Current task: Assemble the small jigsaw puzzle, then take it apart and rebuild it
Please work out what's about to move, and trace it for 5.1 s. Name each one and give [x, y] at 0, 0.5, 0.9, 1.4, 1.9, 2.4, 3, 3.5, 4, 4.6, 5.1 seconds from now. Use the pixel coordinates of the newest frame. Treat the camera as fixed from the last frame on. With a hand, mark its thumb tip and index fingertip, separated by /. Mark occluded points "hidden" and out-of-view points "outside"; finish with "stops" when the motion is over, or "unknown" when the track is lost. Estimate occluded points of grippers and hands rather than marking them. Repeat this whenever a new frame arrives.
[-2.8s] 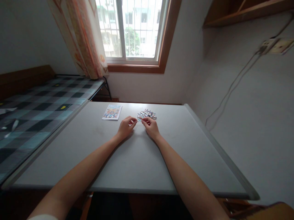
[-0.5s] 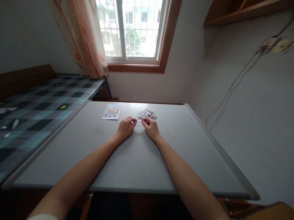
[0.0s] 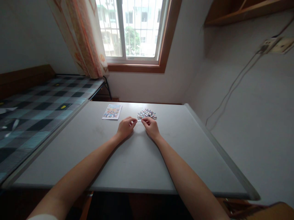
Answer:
small joined jigsaw pieces: [139, 121] [139, 120] [131, 116] [128, 119] [127, 118] [126, 113] [125, 110] stops
left hand: [136, 122]/[137, 123] [136, 121]/[137, 122] [128, 116]/[129, 117] [124, 118]/[125, 117] [135, 125]/[130, 122] [133, 120]/[127, 113] [132, 115]/[126, 109] [131, 115]/[124, 108] [127, 118]/[122, 110] [132, 124]/[132, 118] [133, 125]/[134, 120]
right hand: [142, 120]/[141, 121] [142, 121]/[141, 121] [143, 120]/[142, 120] [144, 121]/[142, 119] [144, 121]/[141, 120] [144, 121]/[141, 120] [144, 121]/[141, 120] [144, 121]/[142, 120] [151, 120]/[148, 117] [145, 124]/[144, 123] [143, 124]/[145, 121]

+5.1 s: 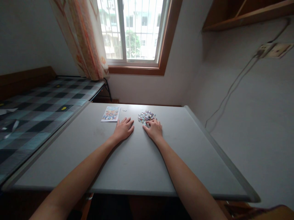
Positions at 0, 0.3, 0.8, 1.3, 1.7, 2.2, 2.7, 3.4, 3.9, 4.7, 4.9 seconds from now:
small joined jigsaw pieces: hidden hidden [146, 125] [145, 126] [144, 126] [139, 124] [138, 125] [137, 122] [137, 123] stops
left hand: [133, 127]/[134, 121] [134, 127]/[134, 121] [133, 126]/[134, 121] [133, 127]/[134, 121] [135, 127]/[136, 123] [138, 127]/[140, 125] [136, 127]/[138, 126] [133, 123]/[134, 124] [134, 124]/[135, 125] stops
right hand: [144, 126]/[145, 123] [144, 126]/[145, 124] [146, 127]/[144, 123] [145, 126]/[146, 125] [145, 126]/[145, 126] [139, 125]/[140, 124] stops

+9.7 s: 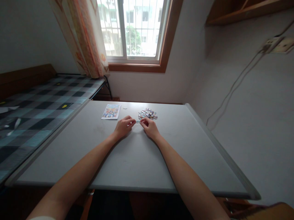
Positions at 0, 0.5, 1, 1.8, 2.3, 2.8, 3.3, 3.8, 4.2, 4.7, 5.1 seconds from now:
small joined jigsaw pieces: [138, 122] [138, 122] [138, 122] [138, 123] [140, 124] [136, 122] [133, 119] [131, 110] stops
left hand: [135, 122]/[136, 123] [135, 123]/[136, 123] [135, 122]/[136, 123] [135, 122]/[136, 123] [140, 129]/[141, 125] [145, 133]/[143, 126] [141, 129]/[135, 120] [139, 117]/[132, 110] [139, 113]/[132, 109] stops

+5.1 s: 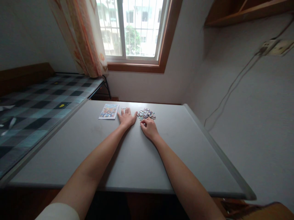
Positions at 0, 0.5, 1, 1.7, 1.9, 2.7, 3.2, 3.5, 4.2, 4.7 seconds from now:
small jigsaw piece: hidden hidden hidden hidden hidden hidden [145, 118] [140, 119] [137, 123] [137, 122]
left hand: [137, 112]/[129, 108] [137, 114]/[132, 108] [136, 126]/[134, 118] [136, 126]/[134, 119] [136, 126]/[134, 119] [136, 126]/[134, 119] [136, 127]/[135, 119] [135, 124]/[134, 117] [135, 124]/[135, 125] [134, 122]/[135, 124]
right hand: [141, 123]/[140, 124] [144, 122]/[142, 122] [139, 125]/[140, 119] [139, 126]/[140, 121] [140, 125]/[141, 121] [141, 125]/[141, 119] [144, 123]/[143, 119] [144, 123]/[140, 120] [139, 122]/[137, 120] [140, 121]/[139, 123]

